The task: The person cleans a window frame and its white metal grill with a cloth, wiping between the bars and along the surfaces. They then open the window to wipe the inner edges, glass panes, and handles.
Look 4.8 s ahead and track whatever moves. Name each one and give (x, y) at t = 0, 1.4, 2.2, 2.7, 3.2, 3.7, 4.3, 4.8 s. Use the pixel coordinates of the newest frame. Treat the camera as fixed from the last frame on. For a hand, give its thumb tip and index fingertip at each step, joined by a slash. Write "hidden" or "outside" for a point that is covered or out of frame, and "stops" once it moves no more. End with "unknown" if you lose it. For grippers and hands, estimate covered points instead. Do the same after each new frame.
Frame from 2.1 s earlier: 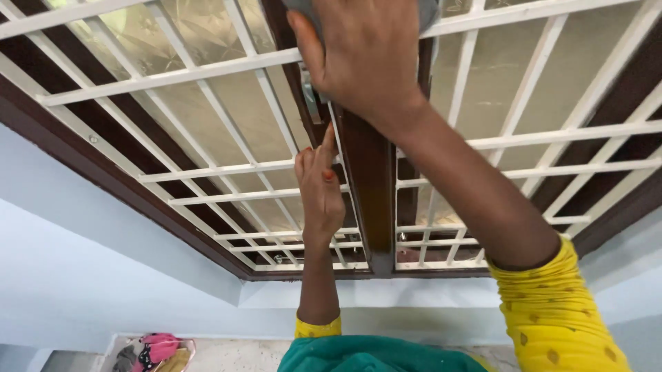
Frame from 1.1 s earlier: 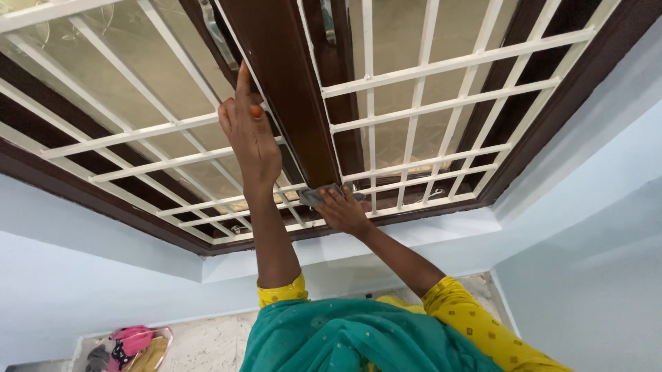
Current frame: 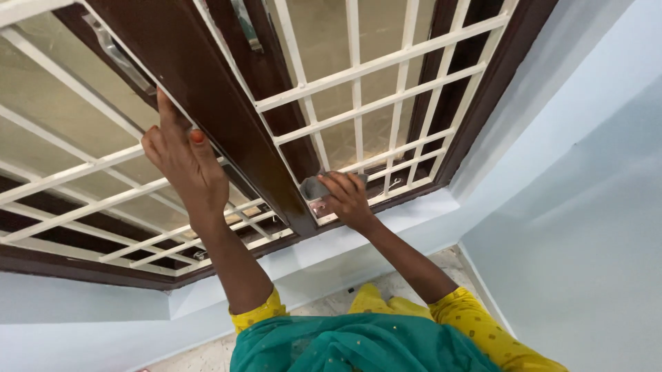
grey cleaning cloth: (327, 185) (408, 148) (307, 187) (208, 82) outside outside (165, 28) (258, 129)
left hand: (192, 133)/(160, 90) (200, 129)/(162, 97) (203, 130)/(163, 96) (201, 132)/(176, 100) (208, 140)/(171, 106) (208, 143)/(169, 109) (220, 142)/(179, 105) (208, 145)/(170, 100)
right hand: (320, 205)/(325, 195) (406, 164)/(397, 157) (318, 207)/(302, 202) (205, 136)/(180, 106) outside unknown

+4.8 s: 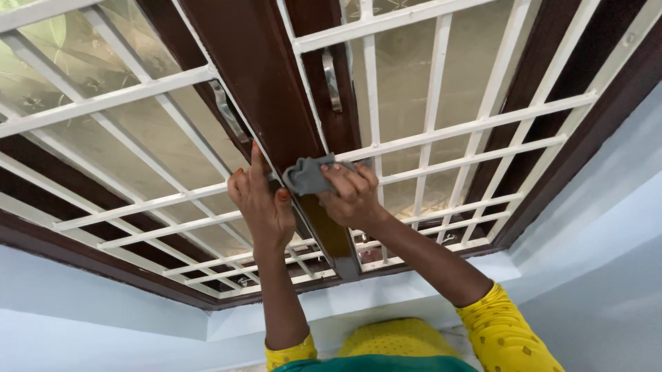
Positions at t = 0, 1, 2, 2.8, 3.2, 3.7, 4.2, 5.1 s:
grey cleaning cloth: (319, 174) (528, 107) (433, 166) (351, 237) (366, 220) (414, 221) (488, 201) (381, 245)
left hand: (281, 187)/(253, 145) (286, 186)/(255, 145) (278, 192)/(251, 156) (281, 190)/(252, 156) (285, 185)/(257, 149) (287, 186)/(257, 152) (286, 187)/(254, 154) (265, 197)/(234, 165)
right hand: (320, 189)/(314, 180) (522, 121)/(523, 118) (404, 177)/(410, 181) (334, 255)/(341, 253) (362, 235)/(365, 228) (415, 226)/(419, 224) (495, 203)/(499, 201) (380, 251)/(384, 246)

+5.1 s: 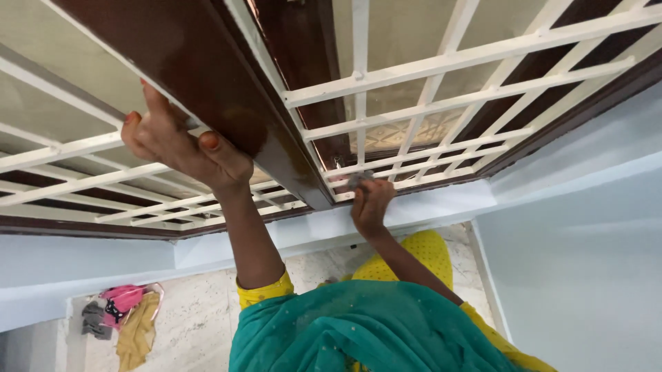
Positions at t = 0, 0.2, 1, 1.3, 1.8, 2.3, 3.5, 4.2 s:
grey cleaning cloth: (360, 181) (357, 187) (340, 212) (310, 232) (194, 191) (186, 137) (32, 212) outside
left hand: (202, 140)/(149, 83) (212, 137)/(154, 81) (223, 180)/(223, 142) (312, 246)/(299, 222) (185, 191)/(127, 175) (248, 133)/(161, 130) outside outside
right hand: (359, 188)/(363, 183) (346, 192)/(349, 189) (339, 213)/(343, 208) (326, 221)/(316, 201) (333, 129)/(325, 108) (359, 41)/(355, 23) (364, 26)/(346, 24) (391, 23)/(392, 19)

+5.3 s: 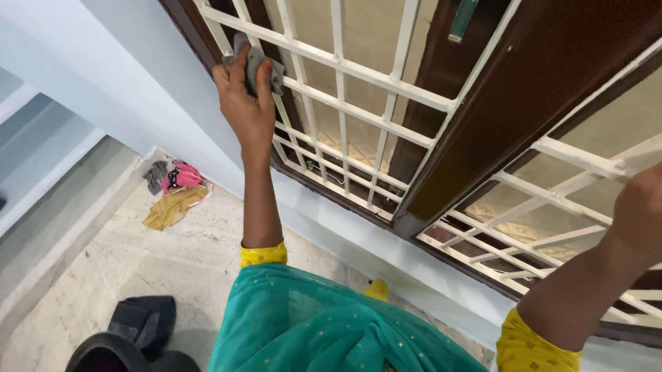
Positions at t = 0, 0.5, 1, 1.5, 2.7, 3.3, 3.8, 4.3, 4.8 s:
grey cleaning cloth: (255, 68) (272, 91) (259, 84) (259, 88) (278, 79) (290, 107) (308, 100) (323, 130) (355, 115)
left hand: (264, 65)/(244, 46) (278, 104)/(255, 84) (273, 100)/(253, 79) (270, 109)/(227, 72) (272, 95)/(266, 84) (288, 120)/(279, 112) (315, 108)/(314, 99) (326, 135)/(315, 126) (359, 121)/(360, 112)

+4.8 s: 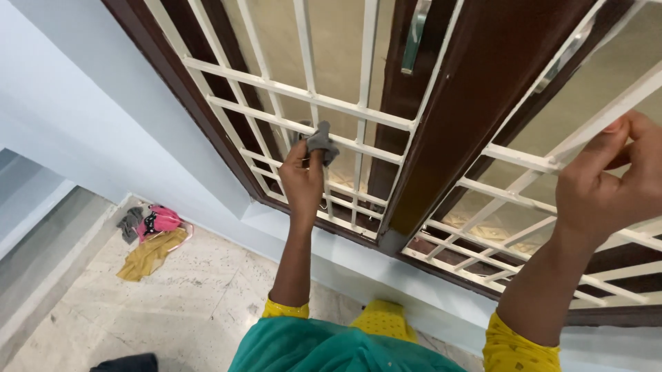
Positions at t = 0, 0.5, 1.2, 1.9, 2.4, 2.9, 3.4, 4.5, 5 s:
grey cleaning cloth: (319, 144) (330, 177) (365, 187) (644, 37) (426, 176) (402, 226) (438, 188) (511, 101) (444, 195)
left hand: (323, 148)/(322, 140) (329, 185)/(323, 173) (364, 189)/(357, 181) (579, 86)/outside (433, 194)/(412, 166) (411, 238)/(390, 214) (451, 207)/(417, 169) (519, 140)/(522, 97) (450, 205)/(440, 184)
right hand: (624, 126)/(607, 116) (635, 135)/(622, 128) (634, 125)/(622, 125) (650, 130)/(637, 133) (644, 127)/(634, 128) (644, 131)/(634, 128) (643, 130)/(632, 130) (650, 134)/(642, 130) (640, 136)/(630, 135)

